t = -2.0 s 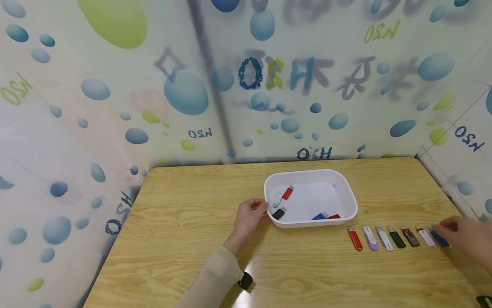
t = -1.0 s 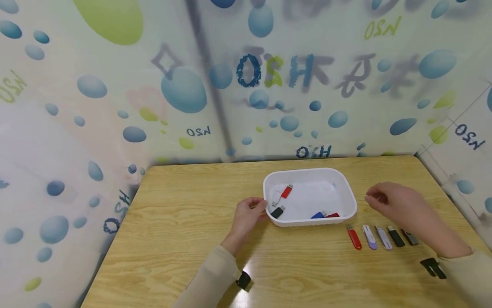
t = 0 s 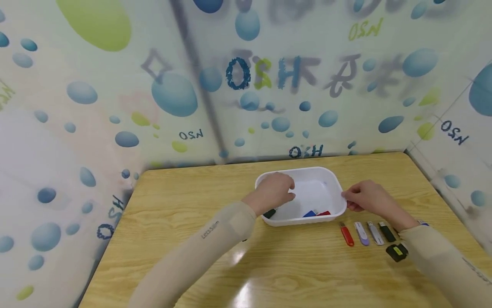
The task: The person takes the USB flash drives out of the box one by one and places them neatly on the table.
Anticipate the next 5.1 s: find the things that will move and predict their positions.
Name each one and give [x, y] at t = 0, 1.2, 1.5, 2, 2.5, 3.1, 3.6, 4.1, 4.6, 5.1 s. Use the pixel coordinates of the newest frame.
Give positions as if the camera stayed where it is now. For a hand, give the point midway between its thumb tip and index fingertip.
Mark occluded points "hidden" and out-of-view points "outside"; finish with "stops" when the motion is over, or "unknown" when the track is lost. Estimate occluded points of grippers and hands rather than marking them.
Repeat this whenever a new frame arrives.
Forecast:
blue USB drive: [311, 214] [310, 214] [310, 214] [306, 202] [302, 189] [321, 227] [322, 245] [320, 248] [324, 245] [327, 242]
left hand: [289, 193] [308, 212] [306, 212] [305, 209] [298, 195] [318, 229] [320, 241] [318, 243] [318, 249] [330, 247]
right hand: [339, 200] [338, 201] [337, 201] [338, 201] [337, 196] [344, 193] [354, 193] [349, 193] stops

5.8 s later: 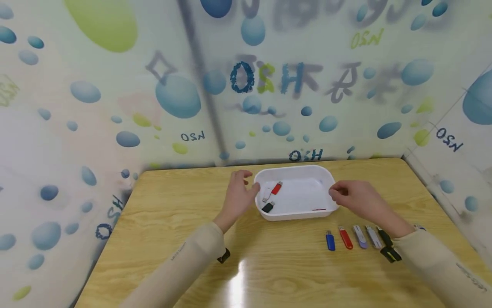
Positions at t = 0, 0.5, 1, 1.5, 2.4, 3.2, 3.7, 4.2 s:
dark red USB drive: [319, 210] [319, 210] [319, 210] [315, 214] [313, 213] [314, 211] [324, 196] [365, 197]
left hand: [253, 181] [252, 195] stops
right hand: [326, 195] [313, 197] [317, 197] [312, 214] [310, 214] [310, 215] [317, 202] [355, 201]

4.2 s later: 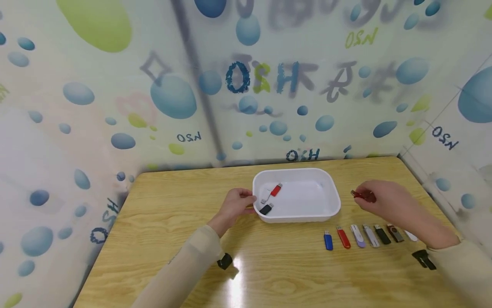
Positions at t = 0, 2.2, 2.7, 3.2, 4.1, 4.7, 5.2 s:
dark red USB drive: [362, 196] [438, 252] [437, 253] [439, 259] stops
right hand: [352, 200] [435, 256] [436, 255] [432, 237] [309, 190] [276, 186] [269, 185]

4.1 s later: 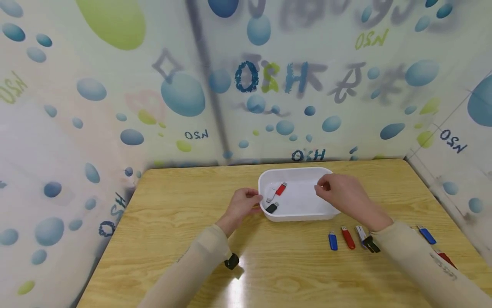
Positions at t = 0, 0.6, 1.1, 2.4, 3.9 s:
bright red USB drive: [281, 189] [281, 189] [280, 192] [288, 191] [368, 210]
right hand: [315, 190] [282, 185] [275, 184] [281, 187] [362, 210]

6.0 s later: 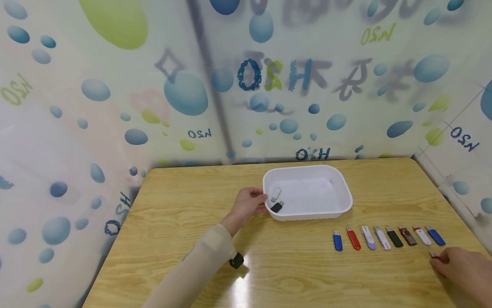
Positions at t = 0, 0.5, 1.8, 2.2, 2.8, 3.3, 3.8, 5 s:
white USB drive: [276, 194] [276, 194] [276, 194] [276, 194] [276, 194] [275, 196] [275, 196] [288, 185]

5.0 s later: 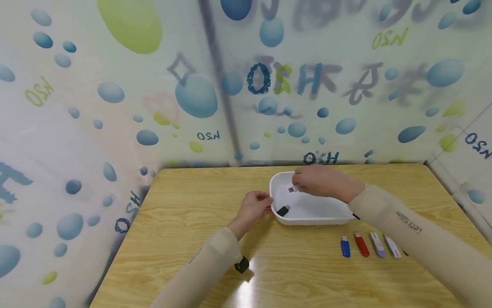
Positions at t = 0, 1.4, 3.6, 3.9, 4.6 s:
white USB drive: [295, 188] [391, 224] hidden [432, 276] [432, 276]
right hand: [294, 191] [386, 230] unknown

